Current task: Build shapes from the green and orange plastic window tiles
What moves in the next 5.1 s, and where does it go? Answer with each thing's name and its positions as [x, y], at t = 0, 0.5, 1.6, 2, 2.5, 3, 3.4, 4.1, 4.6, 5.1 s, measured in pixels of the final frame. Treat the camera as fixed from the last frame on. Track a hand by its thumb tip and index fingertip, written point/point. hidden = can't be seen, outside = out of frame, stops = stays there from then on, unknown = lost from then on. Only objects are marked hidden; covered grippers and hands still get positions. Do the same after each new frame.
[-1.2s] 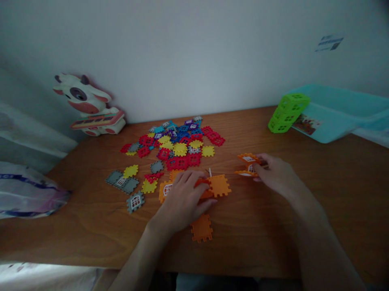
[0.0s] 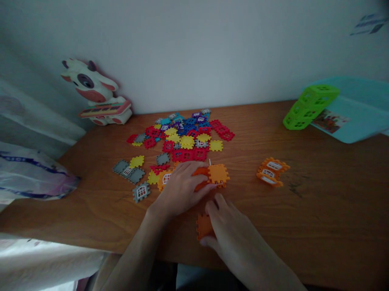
long orange tile box assembly: [198, 175] [200, 176] [199, 193] [200, 190] [201, 188] [200, 189] [200, 189] [201, 189] stops
plain orange square tile: [205, 227] [252, 186] [241, 180] [231, 183] [222, 188] stops
left hand: [212, 185]/[208, 183] [208, 186]/[206, 182] [215, 213]/[207, 183] [216, 206]/[211, 178] [216, 204]/[210, 178] [217, 203]/[211, 178] [216, 202]/[211, 178] [218, 201]/[210, 178] [219, 201]/[216, 174] [219, 201]/[215, 177]
right hand: [209, 239]/[203, 213] [237, 182]/[251, 188] [223, 181]/[230, 173] [229, 176]/[224, 167] [217, 183]/[217, 177] [215, 182]/[215, 177] [216, 189]/[218, 178] [237, 179]/[231, 170] [230, 201]/[218, 175] [224, 203]/[220, 182]

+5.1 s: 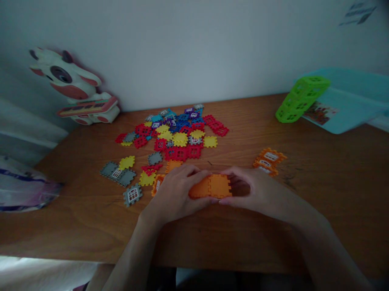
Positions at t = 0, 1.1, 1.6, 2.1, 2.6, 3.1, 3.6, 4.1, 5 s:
long orange tile box assembly: [199, 188] [201, 187] [190, 169] [174, 171] [184, 170] [178, 173] [179, 157] [194, 158] [222, 177]
U-shaped orange window tile piece: [269, 162] [269, 162] [269, 162] [269, 162] [269, 162] [269, 162] [269, 162] [268, 162] [274, 153]
plain orange square tile: [220, 186] [219, 184] [204, 161] [183, 196] [193, 191] hidden hidden hidden hidden
left hand: [216, 199]/[210, 174] [217, 198]/[214, 173] [201, 175]/[194, 153] [148, 152]/[161, 142] [161, 149]/[172, 146] [157, 155]/[168, 151] [158, 153]/[160, 145] [175, 155]/[176, 155] [203, 170]/[187, 164]
right hand: [220, 201]/[216, 179] [220, 196]/[213, 170] [228, 168]/[226, 150] [196, 197]/[199, 163] [195, 200]/[197, 163] [222, 158]/[220, 154] [251, 140]/[250, 141] [269, 159]/[273, 157] [277, 142]/[276, 138]

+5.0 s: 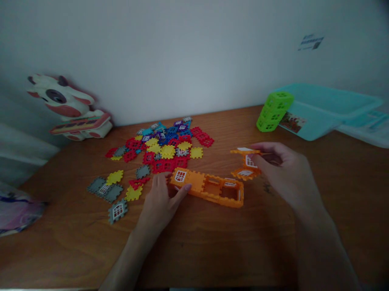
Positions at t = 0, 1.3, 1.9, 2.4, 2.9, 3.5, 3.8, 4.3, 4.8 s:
U-shaped orange window tile piece: [247, 162] [175, 183] [216, 179] [216, 180] [218, 178] [218, 180] [216, 183] [213, 183] [211, 184]
left hand: [187, 182]/[173, 176] [175, 176]/[183, 171] [209, 195]/[210, 161] [208, 194]/[210, 164] [210, 192]/[211, 162] [207, 193]/[213, 165] [205, 194]/[211, 167] [199, 193]/[207, 168] [199, 193]/[206, 170]
right hand: [249, 152]/[250, 148] [186, 205]/[188, 171] [225, 196]/[220, 169] [224, 196]/[220, 174] [223, 196]/[223, 173] [224, 198]/[217, 169] [222, 203]/[217, 178] [215, 201]/[213, 180] [217, 201]/[216, 184]

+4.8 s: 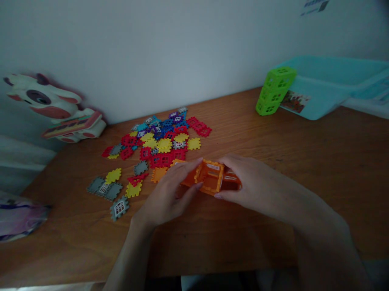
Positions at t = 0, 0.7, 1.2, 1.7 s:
left hand: [198, 185]/[204, 161] [200, 186]/[204, 161] [196, 184]/[204, 160] [191, 186]/[192, 178]
right hand: [217, 191]/[215, 174] [217, 190]/[216, 176] [218, 170]/[211, 161] [226, 182]/[215, 165]

